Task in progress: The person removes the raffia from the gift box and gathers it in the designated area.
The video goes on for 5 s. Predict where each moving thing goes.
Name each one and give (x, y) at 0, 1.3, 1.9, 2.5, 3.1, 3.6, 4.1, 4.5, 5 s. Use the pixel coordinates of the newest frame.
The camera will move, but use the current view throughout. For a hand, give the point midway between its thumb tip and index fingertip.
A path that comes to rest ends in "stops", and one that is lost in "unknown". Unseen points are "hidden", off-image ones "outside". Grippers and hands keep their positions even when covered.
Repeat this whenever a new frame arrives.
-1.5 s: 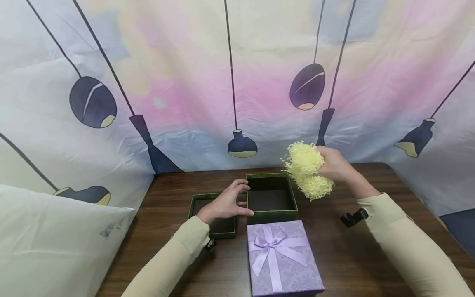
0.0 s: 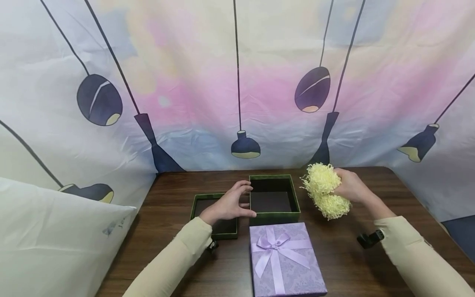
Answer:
bunch of yellow raffia: (325, 191) (327, 199) (326, 204) (326, 206) stops
right hand: (324, 185) (325, 189) (322, 193) (321, 196) stops

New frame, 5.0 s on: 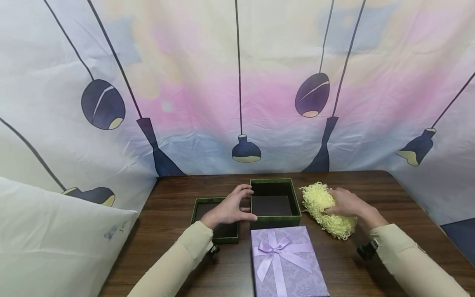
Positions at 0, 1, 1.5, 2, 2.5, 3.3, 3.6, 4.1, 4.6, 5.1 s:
left hand: (250, 205) (250, 205) (250, 206) (250, 206) (250, 206) (250, 206) (250, 206) (250, 205) (246, 210) (247, 219)
right hand: (321, 202) (322, 205) (318, 203) (318, 202) (319, 199) (313, 201) (311, 203) (310, 208) (309, 212) (308, 215)

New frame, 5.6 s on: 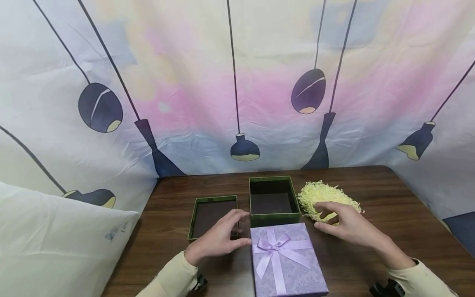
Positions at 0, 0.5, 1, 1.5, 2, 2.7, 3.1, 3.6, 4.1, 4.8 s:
left hand: (245, 228) (247, 236) (248, 241) (249, 244) (248, 248) stops
right hand: (308, 217) (308, 222) (306, 224) (304, 227) (304, 229) (301, 237) stops

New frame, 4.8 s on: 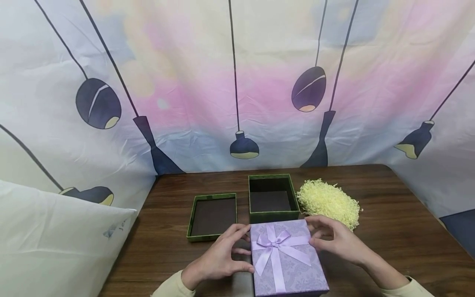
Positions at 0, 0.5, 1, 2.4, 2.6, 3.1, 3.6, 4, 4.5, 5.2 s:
purple gift box lid with ribbon bow: (288, 256) (288, 253) (283, 245) (253, 219) (250, 217) (241, 217) (234, 216) (228, 216) (220, 216) (213, 212)
left hand: (248, 248) (248, 244) (241, 236) (213, 216) (208, 215) (199, 217) (191, 217) (184, 218) (178, 218) (170, 219)
right hand: (301, 232) (302, 228) (298, 218) (274, 194) (271, 193) (264, 191) (256, 189) (252, 190) (245, 189) (240, 195)

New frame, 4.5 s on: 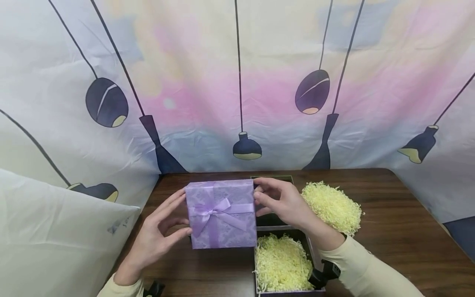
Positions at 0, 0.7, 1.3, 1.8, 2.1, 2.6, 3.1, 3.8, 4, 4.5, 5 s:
purple gift box lid with ribbon bow: (222, 214) (215, 211) (209, 210) (207, 214) (205, 220) (201, 226) (200, 238) (201, 245) (201, 246) (202, 248) (202, 250)
left hand: (181, 216) (173, 216) (166, 215) (165, 213) (162, 216) (159, 224) (159, 237) (161, 242) (161, 244) (164, 245) (165, 247)
right hand: (247, 189) (242, 194) (238, 203) (235, 211) (232, 216) (229, 225) (226, 235) (225, 243) (224, 245) stops

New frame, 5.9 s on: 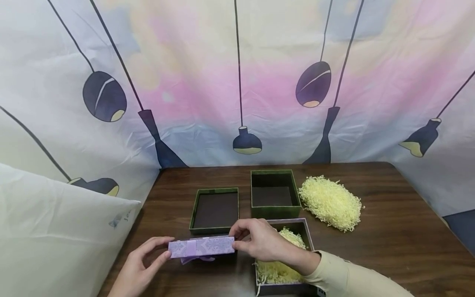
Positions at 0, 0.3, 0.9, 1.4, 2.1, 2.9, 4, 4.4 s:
purple gift box lid with ribbon bow: (202, 248) (203, 250) (203, 252) (204, 255) (215, 268) stops
left hand: (167, 247) (167, 249) (167, 253) (168, 260) (180, 249) (204, 238) (233, 236) (241, 236)
right hand: (225, 244) (225, 248) (225, 251) (225, 255) (231, 246) (246, 233) (260, 234) (260, 237)

